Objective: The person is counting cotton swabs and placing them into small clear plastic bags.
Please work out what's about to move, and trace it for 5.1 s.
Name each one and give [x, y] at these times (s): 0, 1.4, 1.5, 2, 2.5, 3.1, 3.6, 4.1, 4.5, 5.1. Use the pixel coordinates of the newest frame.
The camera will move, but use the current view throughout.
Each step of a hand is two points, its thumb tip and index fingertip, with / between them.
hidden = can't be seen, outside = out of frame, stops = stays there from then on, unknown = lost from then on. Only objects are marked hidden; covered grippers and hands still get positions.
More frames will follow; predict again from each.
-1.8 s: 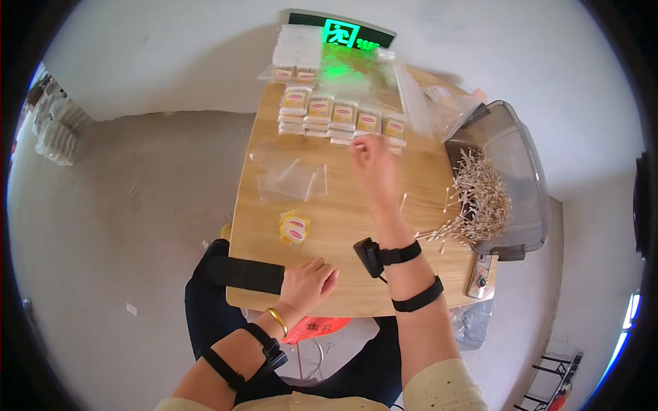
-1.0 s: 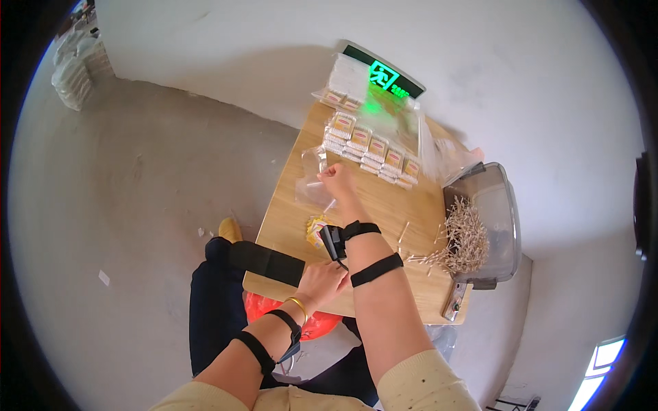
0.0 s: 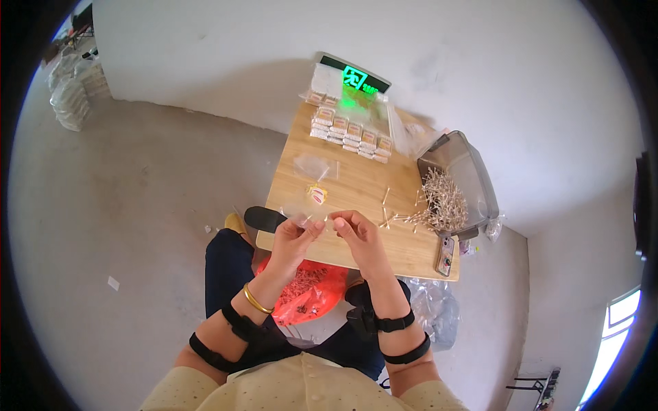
small clear plastic bag: [306, 216] [290, 269] [287, 270] [266, 244] [243, 214] [265, 220] [256, 216] stops
bunch of cotton swabs: [394, 219] [394, 219] [394, 219] [394, 219] [394, 219] [394, 219] [394, 219] [391, 220] [386, 228] [377, 222]
left hand: [320, 223]/[317, 231] [299, 285]/[305, 246] [297, 283]/[300, 248] [273, 261]/[270, 231] [245, 231]/[245, 207] [259, 235]/[266, 208] [315, 250]/[315, 218] [355, 264]/[359, 237] [375, 239]/[378, 221] [377, 201]/[377, 193]
right hand: [334, 219]/[329, 219] [300, 254]/[307, 254] [297, 258]/[303, 255] [290, 260]/[289, 263] [310, 266]/[308, 270] [304, 271]/[302, 273] [367, 244]/[367, 243] [394, 226]/[390, 218] [383, 234]/[385, 232] [377, 235]/[379, 235]

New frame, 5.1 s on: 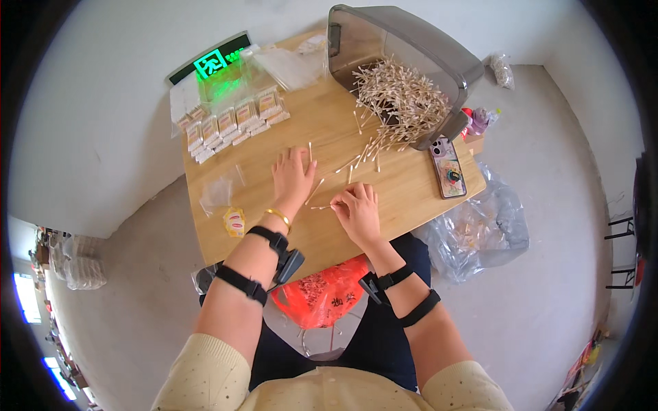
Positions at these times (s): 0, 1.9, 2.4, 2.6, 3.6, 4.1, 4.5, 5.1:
bunch of cotton swabs: [318, 197] [321, 217] [322, 217] [320, 218] [324, 229] [325, 225] stops
left hand: [313, 165]/[308, 155] [332, 243]/[313, 211] [331, 245]/[314, 212] [331, 244]/[314, 211] [331, 255]/[319, 220] [334, 242]/[321, 211] [332, 243]/[314, 210] [335, 241]/[314, 209]
right hand: [335, 206]/[337, 204] [360, 162]/[370, 155] [354, 170]/[359, 169] [325, 206]/[328, 203] [342, 200]/[345, 197] [371, 146]/[367, 143] [323, 196]/[323, 194] [353, 208]/[355, 203]

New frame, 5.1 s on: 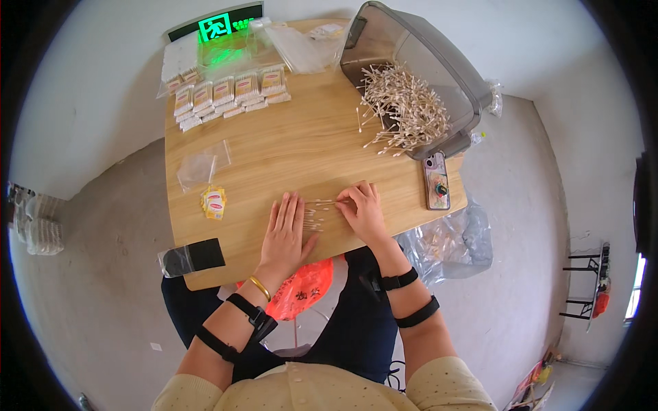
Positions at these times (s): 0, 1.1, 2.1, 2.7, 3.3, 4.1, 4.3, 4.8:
left hand: [316, 235]/[301, 199] [317, 243]/[305, 206] [312, 240]/[299, 203] [302, 231]/[283, 193] [275, 230]/[278, 204] stops
right hand: [339, 205]/[342, 200] [328, 190]/[321, 179] [347, 202]/[339, 193] [339, 209]/[339, 196] [306, 252]/[301, 231] [303, 244]/[300, 226] [303, 241]/[301, 222] [302, 235]/[299, 217]

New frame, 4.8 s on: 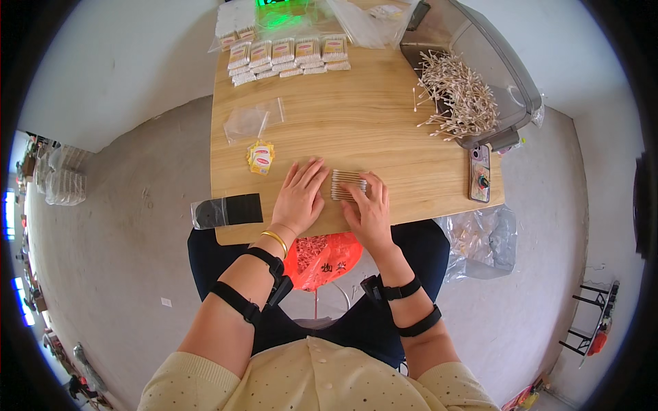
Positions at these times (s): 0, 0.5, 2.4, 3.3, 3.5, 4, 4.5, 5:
small clear plastic bag: [209, 214] [209, 214] [209, 214] [209, 214] [209, 214] [209, 214] [218, 213] [223, 212]
yellow label card: [262, 157] [262, 157] [262, 157] [246, 148] [262, 190] [268, 194] [272, 200] [259, 202]
bunch of cotton swabs: [349, 185] hidden [293, 197] hidden hidden hidden [275, 200] [264, 201]

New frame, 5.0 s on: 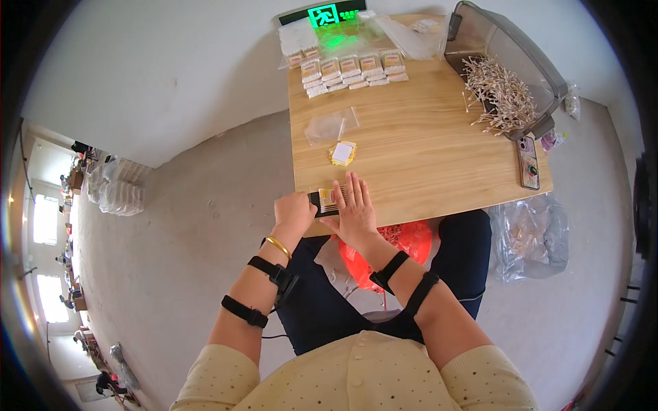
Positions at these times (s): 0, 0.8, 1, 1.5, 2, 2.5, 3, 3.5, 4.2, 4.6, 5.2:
small clear plastic bag: [307, 206] [313, 203] [313, 203] [311, 204] [308, 205] [298, 207] [294, 208] stops
yellow label card: [342, 195] [325, 198] [324, 198] [319, 201] [315, 204] [312, 205] [301, 207] [301, 208] [295, 208] stops
bunch of cotton swabs: [343, 199] [328, 201] [326, 201] [321, 204] [316, 206] [316, 205] [302, 207] [302, 209] [296, 209] stops
bunch of cotton swabs: hidden hidden hidden hidden hidden hidden hidden hidden [488, 120] [432, 151] [405, 157]
left hand: [312, 206]/[303, 207] [313, 204]/[307, 204] [313, 203]/[305, 203] [308, 203]/[301, 208] [305, 203]/[295, 201] [305, 206]/[291, 205] [308, 206]/[294, 204] [289, 211]/[270, 205] [382, 197]/[379, 173] [384, 199]/[378, 172] [407, 185]/[390, 148]

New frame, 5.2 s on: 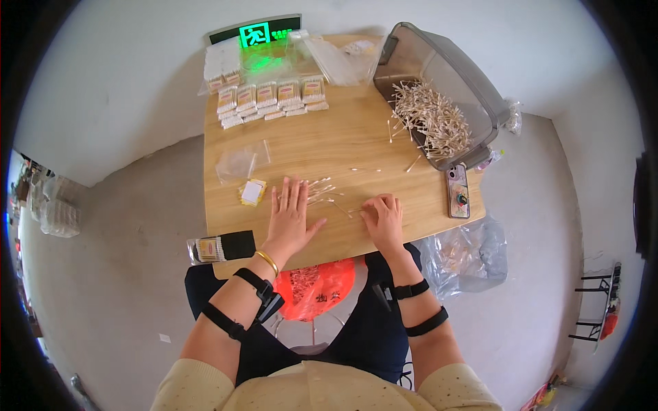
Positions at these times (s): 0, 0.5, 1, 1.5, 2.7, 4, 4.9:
bunch of cotton swabs: [321, 192] [316, 200] [319, 204] [313, 209] [322, 201] [322, 208] [314, 209]
left hand: [323, 222]/[304, 183] [315, 220]/[298, 178] [305, 220]/[301, 184] [313, 228]/[301, 193] [324, 211]/[300, 172] [301, 222]/[296, 218] [322, 250]/[312, 213]
right hand: [363, 215]/[366, 204] [347, 212]/[349, 205] [341, 208]/[342, 193] [330, 210]/[329, 204] [344, 206]/[343, 193] [350, 201]/[349, 191] [335, 209]/[328, 189]

